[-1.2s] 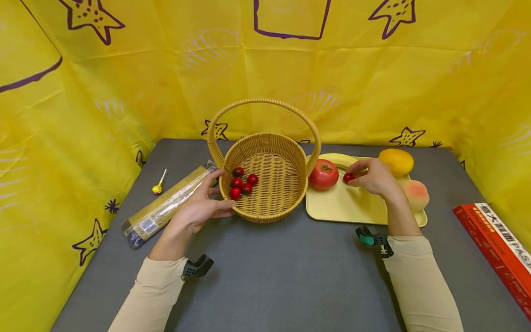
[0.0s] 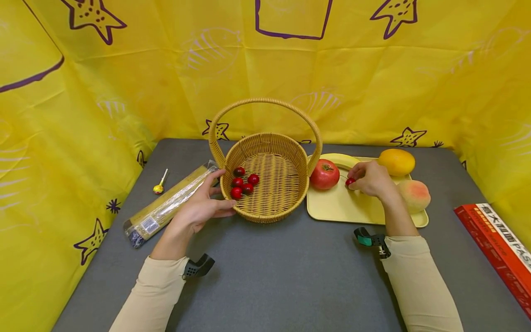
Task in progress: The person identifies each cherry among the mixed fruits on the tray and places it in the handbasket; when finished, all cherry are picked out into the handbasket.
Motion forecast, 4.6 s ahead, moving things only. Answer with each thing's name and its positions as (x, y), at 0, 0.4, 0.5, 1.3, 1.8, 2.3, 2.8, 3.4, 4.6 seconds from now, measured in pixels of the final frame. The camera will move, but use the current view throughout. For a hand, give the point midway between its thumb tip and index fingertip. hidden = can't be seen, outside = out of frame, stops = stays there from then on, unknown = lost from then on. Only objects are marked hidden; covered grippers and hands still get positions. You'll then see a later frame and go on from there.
red cherry: (350, 183) (352, 182) (353, 182) (361, 175) (364, 170) (367, 163) (371, 158) (349, 163) (284, 173)
right hand: (347, 183) (349, 183) (350, 183) (359, 177) (362, 171) (365, 163) (369, 157) (345, 162) (280, 175)

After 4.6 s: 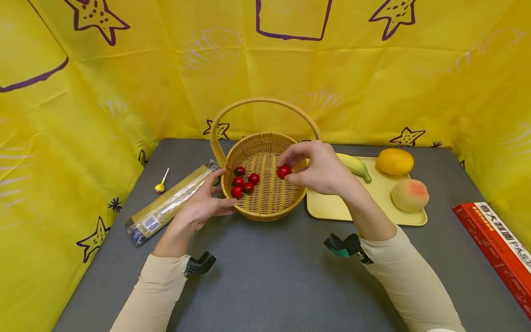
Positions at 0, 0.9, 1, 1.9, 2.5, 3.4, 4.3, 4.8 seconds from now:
red cherry: (284, 172) (259, 162) (257, 159) (255, 162) (255, 167) (252, 171) stops
right hand: (280, 173) (255, 163) (254, 161) (251, 163) (250, 165) (246, 169) (246, 169) (248, 165)

